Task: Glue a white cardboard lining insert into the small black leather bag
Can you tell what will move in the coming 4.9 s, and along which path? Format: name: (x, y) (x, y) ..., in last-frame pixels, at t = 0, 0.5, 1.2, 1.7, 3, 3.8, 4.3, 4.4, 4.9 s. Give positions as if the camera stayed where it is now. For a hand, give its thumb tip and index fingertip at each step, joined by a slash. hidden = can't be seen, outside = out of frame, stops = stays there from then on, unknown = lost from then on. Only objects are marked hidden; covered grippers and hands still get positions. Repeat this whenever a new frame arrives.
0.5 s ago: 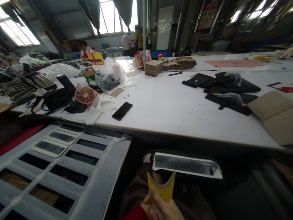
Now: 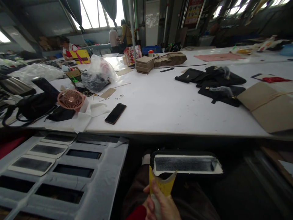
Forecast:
yellow notched scraper: (161, 194) (160, 192) (161, 193) (164, 190) (196, 173) (207, 116) (211, 118) stops
small black leather bag with white-edged base: (186, 165) (186, 165) (188, 165) (190, 165) (193, 169) (193, 164) (189, 165) (190, 164) (185, 162)
right hand: (154, 178)/(146, 191) (154, 176)/(144, 188) (157, 176)/(146, 193) (161, 173)/(151, 194) (192, 167)/(184, 181) (207, 120)/(207, 113) (226, 159)/(213, 153) (225, 157)/(212, 153) (218, 157)/(209, 153)

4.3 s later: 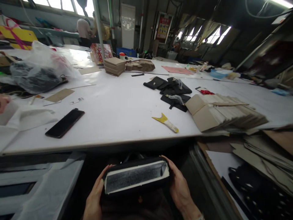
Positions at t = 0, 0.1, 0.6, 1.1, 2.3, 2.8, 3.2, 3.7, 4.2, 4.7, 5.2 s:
left hand: (103, 175)/(108, 167) (102, 173)/(109, 166) (106, 172)/(111, 166) (98, 176)/(111, 165) (109, 171)/(117, 166) (106, 179)/(116, 166) (101, 185)/(107, 168) (103, 189)/(105, 169) (108, 195)/(106, 168) (100, 202)/(102, 174) (103, 196)/(104, 173)
right hand: (170, 161)/(163, 157) (170, 160)/(163, 156) (166, 159)/(162, 156) (162, 165)/(161, 155) (163, 159)/(157, 156) (159, 159)/(156, 157) (160, 159)/(155, 158) (160, 157)/(156, 157) (159, 156)/(156, 156) unknown

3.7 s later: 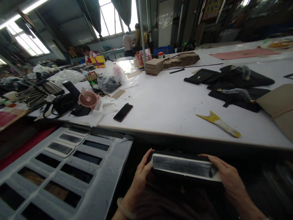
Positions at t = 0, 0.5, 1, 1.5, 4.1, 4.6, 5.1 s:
small black leather bag with white-edged base: (185, 167) (184, 166) (184, 168) (183, 167) hidden (180, 162) (180, 162)
black oblong base panel with studs: hidden hidden hidden hidden outside outside (191, 177)
left hand: (151, 162)/(151, 149) (155, 168)/(152, 149) (150, 170)/(149, 152) (151, 167)/(150, 152) unknown

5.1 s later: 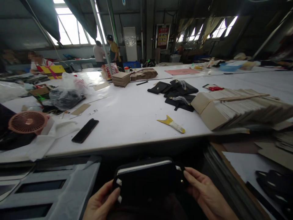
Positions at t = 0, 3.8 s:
black oblong base panel with studs: (149, 183) (144, 173)
left hand: (120, 187)/(119, 180) (119, 169)/(112, 185)
right hand: (184, 171)/(180, 171) (170, 160)/(177, 171)

